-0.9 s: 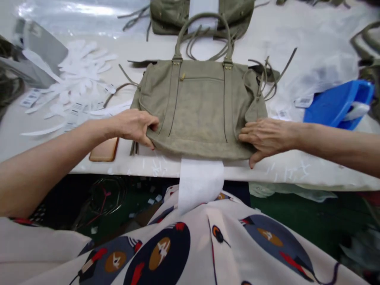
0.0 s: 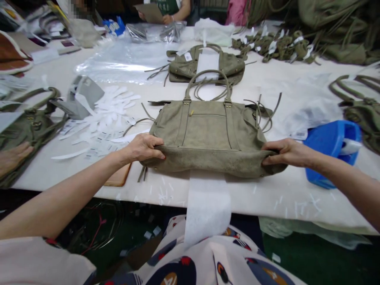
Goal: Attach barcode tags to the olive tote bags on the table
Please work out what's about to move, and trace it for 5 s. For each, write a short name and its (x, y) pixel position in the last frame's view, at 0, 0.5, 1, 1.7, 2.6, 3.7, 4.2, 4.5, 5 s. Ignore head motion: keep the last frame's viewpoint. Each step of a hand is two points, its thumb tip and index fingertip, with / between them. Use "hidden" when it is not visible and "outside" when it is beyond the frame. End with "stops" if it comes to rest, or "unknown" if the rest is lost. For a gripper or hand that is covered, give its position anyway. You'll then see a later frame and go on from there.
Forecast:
olive tote bag: (209, 136) (207, 136) (206, 135) (205, 134) (212, 128) (210, 129) stops
left hand: (164, 155)/(156, 153) (163, 148)/(156, 147) (196, 144)/(185, 140) (190, 144)/(181, 136) (165, 120)/(155, 116) (172, 144)/(173, 140) (164, 146)/(175, 143) (160, 142)/(172, 139) (161, 146)/(174, 140)
right hand: (264, 161)/(267, 159) (212, 161)/(223, 154) (209, 152)/(220, 147) (213, 154)/(220, 146) (249, 131)/(253, 126) (241, 150)/(242, 153) (256, 158)/(241, 152) unknown

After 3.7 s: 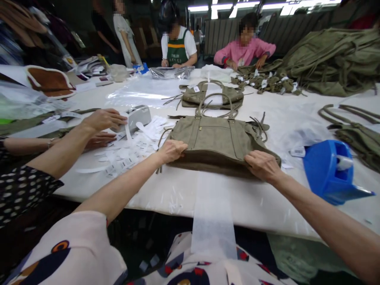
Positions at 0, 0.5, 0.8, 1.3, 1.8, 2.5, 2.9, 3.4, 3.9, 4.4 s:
olive tote bag: (217, 144) (215, 145) (215, 146) (214, 144) (213, 157) (211, 147) (212, 148) (213, 146) (208, 145) (213, 143)
left hand: (184, 156)/(185, 153) (178, 157)/(186, 155) (174, 154)/(183, 152) (174, 158)/(185, 153) (189, 164)/(199, 154) (187, 162)/(199, 150) (189, 167)/(198, 153) (192, 164)/(203, 157) (189, 161)/(205, 155) (203, 165)/(211, 161)
right hand: (244, 162)/(246, 165) (258, 169)/(245, 164) unknown

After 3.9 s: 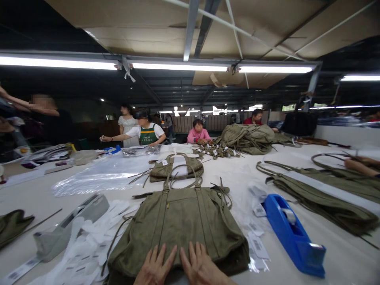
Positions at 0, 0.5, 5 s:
wide white wrapping strip: outside outside (173, 175)
left hand: (157, 267)/(177, 249) (175, 270)/(186, 256) unknown
right hand: (188, 266)/(183, 249) (199, 270)/(190, 256) (179, 184)/(178, 182)

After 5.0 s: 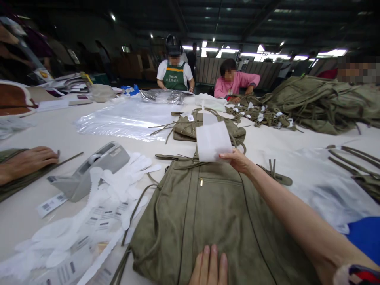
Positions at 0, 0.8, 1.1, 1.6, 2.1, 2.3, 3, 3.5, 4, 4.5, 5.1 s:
olive tote bag: hidden (223, 247) (225, 244) (241, 257) (239, 252) (232, 252) (229, 243) (230, 248) (232, 256) (226, 222) (236, 241)
wide white wrapping strip: (214, 142) (228, 108) (236, 101) (228, 233) (225, 241) (224, 242) (224, 232) (220, 231) (225, 242) (219, 211) (231, 235)
right hand: (219, 157)/(216, 152) (235, 92)/(236, 90) (246, 95)/(238, 95) outside/(226, 257) (250, 221)/(229, 206) (233, 174)/(225, 163) (234, 165)/(230, 166) (234, 166)/(233, 167) (235, 177)/(232, 174) (233, 177)/(223, 169) outside

